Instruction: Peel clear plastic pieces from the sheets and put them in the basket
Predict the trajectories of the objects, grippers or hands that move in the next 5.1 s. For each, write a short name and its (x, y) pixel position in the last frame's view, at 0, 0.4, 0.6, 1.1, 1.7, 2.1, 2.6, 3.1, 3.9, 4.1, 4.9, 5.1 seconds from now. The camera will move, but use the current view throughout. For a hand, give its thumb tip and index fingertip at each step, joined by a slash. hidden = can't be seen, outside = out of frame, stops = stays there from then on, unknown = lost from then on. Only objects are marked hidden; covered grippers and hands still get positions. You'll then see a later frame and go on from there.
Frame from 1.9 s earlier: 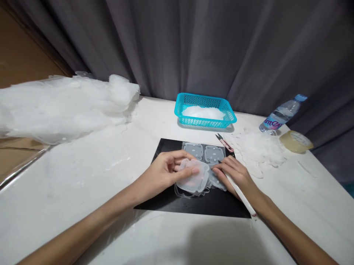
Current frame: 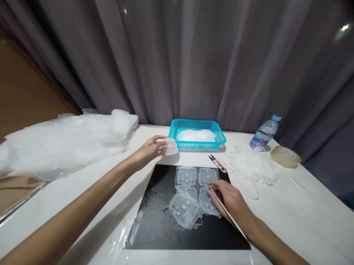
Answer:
white craft knife: (229, 215) (227, 214) (229, 212) (234, 226) (244, 207) (244, 208) (238, 206) (233, 213) (233, 224) (234, 227) (242, 148) (232, 157)
clear molded plastic sheet: (195, 197) (195, 197) (195, 197) (198, 199) (195, 216) (193, 219) (192, 220) (192, 220) (192, 220) (192, 220) (187, 218) (186, 218)
clear square plastic piece: (169, 146) (180, 132) hidden hidden hidden hidden hidden hidden hidden hidden hidden hidden
clear square plastic piece: (208, 177) (208, 177) (208, 177) (208, 177) (209, 193) (207, 191) (205, 189) (205, 189) (205, 189) (205, 189) (217, 148) (203, 163)
clear square plastic piece: (186, 176) (186, 176) (186, 176) (186, 176) (186, 187) (182, 179) (179, 180) stops
clear square plastic piece: (186, 194) (186, 194) (186, 194) (186, 194) (180, 216) (179, 223) hidden hidden hidden hidden hidden hidden
left hand: (173, 138)/(170, 136) (183, 127)/(182, 123) (198, 143)/(193, 128) (187, 215)/(182, 186) (172, 227)/(173, 213) (206, 211)/(205, 181) (204, 208)/(206, 185) (207, 211)/(207, 183) (206, 213)/(206, 183) (205, 215)/(205, 183) (201, 213)/(196, 170) (203, 213)/(190, 164)
right hand: (211, 191)/(208, 185) (210, 191)/(207, 187) (211, 190)/(206, 188) (210, 200)/(206, 201) (218, 193)/(212, 191) (218, 204)/(214, 205) (213, 203)/(210, 202) (212, 210)/(208, 209) (214, 209)/(209, 212) (213, 209)/(210, 213) (226, 142)/(221, 147) (211, 153)/(209, 158)

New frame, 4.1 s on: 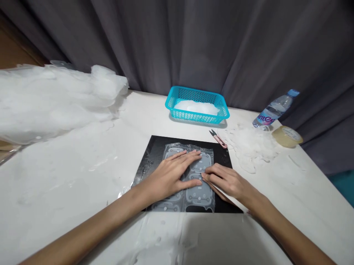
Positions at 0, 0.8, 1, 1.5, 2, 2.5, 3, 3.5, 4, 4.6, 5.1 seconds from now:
white craft knife: (227, 196) (247, 123) (235, 131) (237, 140) (212, 164) (227, 158) (220, 157) (218, 159) stops
clear square plastic piece: (201, 163) (218, 122) (201, 136) (179, 147) (178, 150) (154, 138) (187, 157) (191, 161) (192, 164) stops
left hand: (200, 185)/(202, 156) (196, 183)/(193, 143) (198, 184)/(187, 137) (191, 150)/(186, 153) (189, 148)/(179, 151) (166, 125)/(162, 130) (180, 137)/(193, 138) (171, 130)/(199, 143) (171, 131)/(201, 147) stops
right hand: (208, 181)/(204, 184) (230, 115)/(223, 121) (212, 126)/(209, 131) (206, 134)/(199, 138) (190, 156)/(190, 158) (206, 146)/(208, 152) (206, 142)/(203, 144) stops

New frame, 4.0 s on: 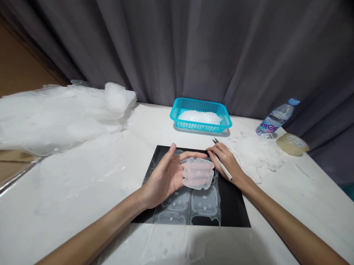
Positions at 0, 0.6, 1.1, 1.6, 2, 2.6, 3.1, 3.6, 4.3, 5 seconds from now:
white craft knife: (223, 167) (222, 167) (222, 167) (220, 167) (218, 166) (208, 188) (204, 191) (206, 201) (243, 141) (227, 156)
clear molded plastic sheet: (190, 197) (190, 197) (190, 197) (190, 197) (190, 197) (190, 197) (190, 197) (190, 197) (182, 192) (180, 198)
clear square plastic piece: (198, 173) (197, 174) (198, 175) (194, 175) (189, 105) hidden hidden hidden hidden hidden
clear square plastic piece: (180, 170) (180, 170) (180, 170) (180, 170) (180, 170) (180, 170) (180, 170) (180, 170) (219, 135) (176, 161)
left hand: (178, 142)/(207, 157) (178, 142)/(206, 157) (178, 142)/(207, 158) (185, 145)/(204, 158) (191, 106)/(196, 106) (179, 190)/(184, 161) (181, 193)/(183, 158) (181, 193)/(182, 157) (176, 184)/(161, 197) (186, 164)/(183, 171)
right hand: (210, 152)/(205, 153) (210, 152)/(206, 153) (210, 151)/(206, 153) (210, 152)/(204, 153) (208, 151)/(204, 153) (186, 187)/(186, 186) (184, 188)/(182, 187) (182, 186)/(184, 188) (227, 131)/(221, 135) (195, 149)/(186, 141)

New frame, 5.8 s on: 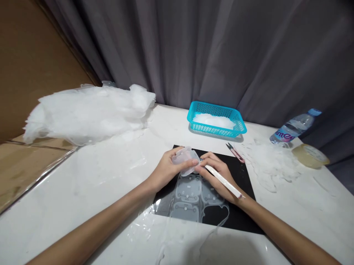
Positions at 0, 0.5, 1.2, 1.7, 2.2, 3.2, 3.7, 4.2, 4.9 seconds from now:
white craft knife: (222, 180) (230, 173) (228, 168) (225, 171) (224, 171) (223, 166) (232, 172) (222, 197) (216, 203)
clear molded plastic sheet: (201, 193) (202, 194) (202, 193) (202, 193) (202, 193) (202, 192) (203, 191) (198, 187) (199, 185)
clear square plastic piece: (186, 160) (154, 140) (186, 167) (191, 169) (196, 172) (210, 114) hidden hidden hidden
clear square plastic piece: (188, 188) (188, 188) (188, 188) (188, 188) (188, 188) (188, 188) (192, 184) (187, 180) (187, 181)
left hand: (199, 160)/(191, 162) (171, 135)/(168, 141) (194, 156)/(201, 169) (187, 146)/(203, 164) (184, 143)/(206, 163) (225, 133)/(223, 124) (204, 198)/(206, 161) (187, 208)/(199, 170) (187, 207)/(198, 171)
right hand: (196, 168)/(198, 171) (210, 156)/(211, 162) (213, 152)/(209, 154) (211, 154)/(208, 157) (210, 154)/(207, 157) (214, 149)/(206, 153) (219, 150)/(210, 151) (197, 196)/(194, 194) (193, 200)/(191, 197)

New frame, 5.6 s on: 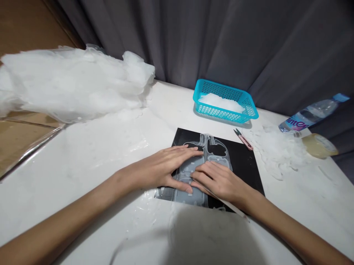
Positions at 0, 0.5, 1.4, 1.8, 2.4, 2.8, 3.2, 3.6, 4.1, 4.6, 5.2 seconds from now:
white craft knife: (223, 201) (224, 193) (249, 135) (247, 148) (226, 163) (228, 162) (229, 162) (220, 171) (217, 174) (229, 165) (225, 171)
clear molded plastic sheet: (205, 170) (205, 171) (202, 172) (202, 176) (200, 175) (203, 177) stops
clear square plastic piece: (191, 166) (194, 156) (211, 133) (198, 146) (187, 141) (191, 143) (190, 143) (186, 150) (184, 150) (186, 150) (183, 151)
left hand: (191, 192)/(203, 153) (197, 170)/(183, 162) (195, 182)/(173, 184) (205, 151)/(205, 141) (200, 145)/(193, 144) (206, 146)/(197, 146) (203, 146)/(194, 146) (200, 153)/(190, 153) (198, 154)/(187, 154) (200, 154)/(190, 154) (197, 158)/(187, 158)
right hand: (195, 184)/(194, 179) (201, 172)/(197, 163) (225, 125)/(221, 130) (213, 144)/(204, 138) (202, 150)/(199, 153) (197, 157)/(198, 156) (198, 156)/(201, 160) (196, 161)/(201, 164) (198, 158)/(200, 159) (196, 159)/(200, 160) (196, 163)/(198, 162)

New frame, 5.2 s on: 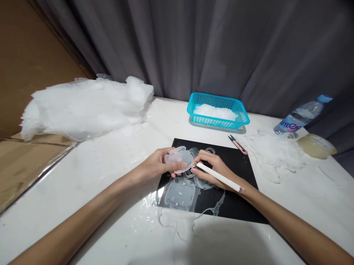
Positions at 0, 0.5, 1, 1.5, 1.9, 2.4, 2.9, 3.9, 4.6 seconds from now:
white craft knife: (219, 177) (219, 171) (221, 176) (230, 167) (223, 165) (225, 173) (224, 172) (226, 164) (225, 163)
clear square plastic piece: (179, 160) (181, 163) (154, 137) (178, 170) (179, 171) (179, 171) (182, 169) (185, 173) (187, 172)
left hand: (190, 166)/(182, 166) (192, 165)/(183, 163) (173, 144)/(167, 146) (186, 169)/(182, 172) (187, 166)/(186, 171) (187, 161)/(186, 170) (168, 135)/(190, 158) (182, 148)/(193, 164) (184, 149)/(191, 164)
right hand: (192, 170)/(193, 169) (190, 167)/(195, 171) (196, 163)/(198, 169) (207, 147)/(204, 151) (204, 150)/(201, 151) (200, 158)/(196, 163) (196, 164)/(197, 168) (198, 162)/(199, 170) (197, 169)/(200, 171)

